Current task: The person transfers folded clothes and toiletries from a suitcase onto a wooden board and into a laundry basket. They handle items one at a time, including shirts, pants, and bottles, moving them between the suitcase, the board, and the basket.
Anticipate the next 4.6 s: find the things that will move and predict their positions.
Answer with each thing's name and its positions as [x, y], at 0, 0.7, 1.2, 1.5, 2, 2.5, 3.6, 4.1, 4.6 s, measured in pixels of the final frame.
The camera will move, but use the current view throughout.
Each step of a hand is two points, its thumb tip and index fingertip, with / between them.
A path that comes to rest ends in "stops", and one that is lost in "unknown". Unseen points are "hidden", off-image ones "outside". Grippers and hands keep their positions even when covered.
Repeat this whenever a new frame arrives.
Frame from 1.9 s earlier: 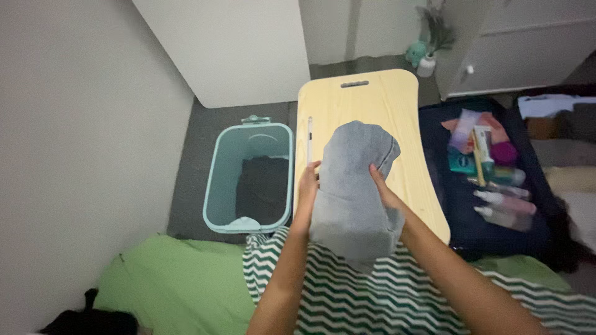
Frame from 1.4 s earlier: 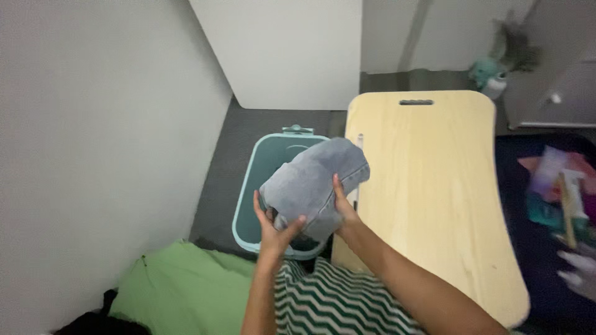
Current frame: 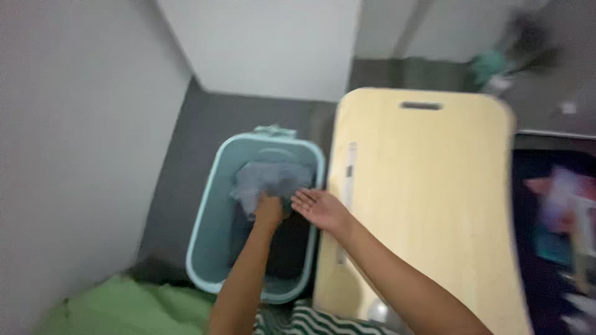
folded blue jeans: [270, 183] [284, 186] stops
folded whitish garment: outside outside outside outside outside outside [283, 214] [280, 220] [290, 232]
left hand: [281, 204]/[282, 193] outside outside outside outside [559, 281]/[530, 233] [254, 217]/[249, 218] [262, 221]/[257, 217] [423, 205]/[432, 194]
right hand: [315, 186]/[304, 188] outside outside outside outside outside [292, 213]/[303, 210] [287, 213]/[290, 217] [501, 232]/[474, 213]

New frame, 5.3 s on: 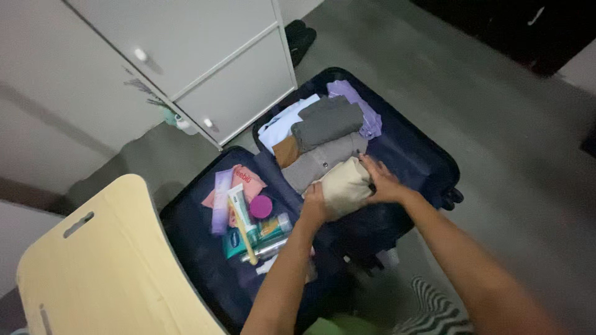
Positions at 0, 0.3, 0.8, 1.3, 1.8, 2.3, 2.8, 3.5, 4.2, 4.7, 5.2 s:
folded beige garment: [342, 187] [346, 188] [368, 208] outside outside outside outside outside stops
left hand: [338, 205]/[321, 179] [342, 215]/[323, 187] [351, 212]/[328, 180] [241, 258]/[257, 243] outside outside outside [126, 324]/[131, 316] [313, 195]/[302, 164] [318, 151]/[300, 120] [322, 151]/[313, 123]
right hand: [365, 204]/[361, 157] [360, 209]/[352, 168] [380, 216]/[381, 178] outside/[275, 250] outside/[112, 334] outside outside outside [359, 172]/[354, 173] [327, 145]/[326, 157] [333, 157]/[328, 161]

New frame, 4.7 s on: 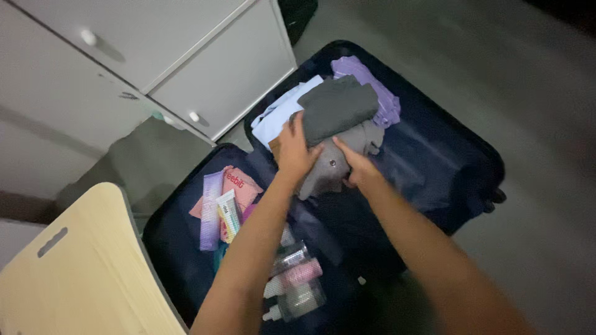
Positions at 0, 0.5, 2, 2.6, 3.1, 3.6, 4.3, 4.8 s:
folded gray buttoned garment: [337, 160] [343, 160] outside outside outside outside stops
folded dark gray garment: [337, 108] [331, 110] outside outside outside outside stops
brown and light blue folded clothes: [281, 122] [281, 122] [281, 122] [281, 122] [281, 122] [281, 122] [281, 122] [298, 125]
purple striped garment: [372, 89] [372, 89] [372, 89] [372, 89] [372, 89] [372, 89] [372, 89] [343, 98]
left hand: [324, 146]/[301, 108] [328, 144]/[317, 110] outside outside outside outside/[59, 334] [294, 170]/[278, 139] [300, 156]/[273, 116]
right hand: [335, 137]/[333, 151] [342, 150]/[335, 154] outside outside outside outside [375, 140]/[382, 133] [346, 116]/[377, 88]

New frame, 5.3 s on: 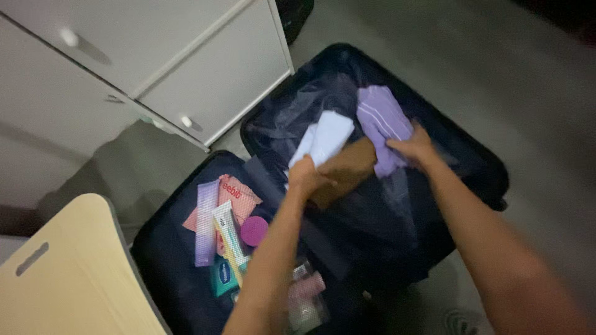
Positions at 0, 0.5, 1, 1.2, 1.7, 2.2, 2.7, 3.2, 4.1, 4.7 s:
brown and light blue folded clothes: [333, 158] [335, 194] outside outside outside outside outside outside outside outside
purple striped garment: [385, 127] [407, 178] outside outside outside outside outside outside outside outside
left hand: [334, 186]/[310, 166] [344, 202]/[333, 194] outside outside outside outside outside outside outside outside
right hand: [388, 144]/[411, 130] [415, 181]/[398, 175] [182, 310]/[189, 282] outside outside outside outside outside outside [305, 294]/[295, 283]

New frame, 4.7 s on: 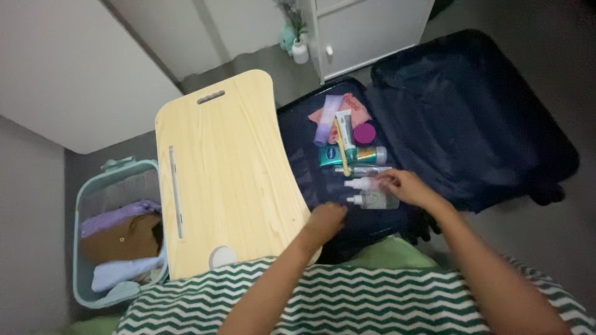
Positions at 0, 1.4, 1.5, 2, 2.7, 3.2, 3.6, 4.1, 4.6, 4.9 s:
open navy suitcase: [410, 144] [406, 152] [406, 151] [412, 145] [427, 136] stops
left hand: [337, 222]/[341, 213] [292, 166]/[283, 169] [291, 165]/[282, 169] [286, 163]/[279, 167] [302, 155]/[286, 150] [332, 123]/[331, 112] [368, 213]/[367, 202] [364, 223]/[370, 213] [356, 222]/[359, 215] [349, 188]/[355, 178]
right hand: [385, 187]/[378, 180] [402, 174]/[412, 153] [404, 180]/[416, 160] [414, 175]/[424, 160] [432, 161]/[441, 142] [395, 181]/[393, 152] [392, 181]/[390, 149] [392, 181]/[391, 148] [392, 186]/[391, 151] [385, 200]/[392, 150]

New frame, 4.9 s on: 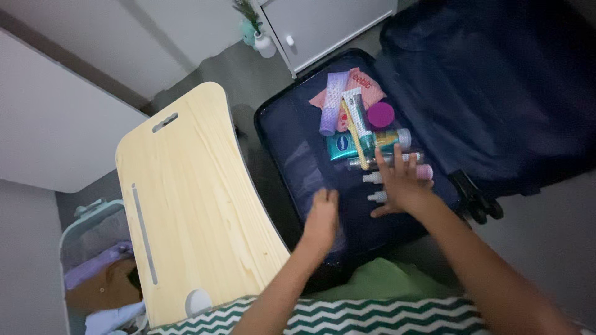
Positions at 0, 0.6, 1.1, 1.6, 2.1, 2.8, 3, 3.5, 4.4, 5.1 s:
lavender cosmetic tube: [332, 103] [332, 103] [332, 103] [332, 103] [332, 103] [331, 108] [330, 116] [295, 167] [192, 182] [199, 182]
left hand: [328, 208]/[334, 194] [306, 137]/[312, 127] [292, 115]/[293, 108] [285, 105]/[281, 97] [314, 147]/[319, 139] [324, 136]/[308, 129] [324, 147]/[309, 128] [296, 193]/[283, 181] [215, 197]/[194, 199] [330, 138]/[331, 133]
right hand: [373, 217]/[376, 152] [369, 213]/[374, 152] [347, 174]/[347, 140] [349, 178]/[346, 152] [350, 181]/[346, 158] [346, 181]/[341, 157] [338, 187]/[325, 167] [337, 185]/[337, 173] [339, 185]/[337, 177] [339, 181]/[338, 180]

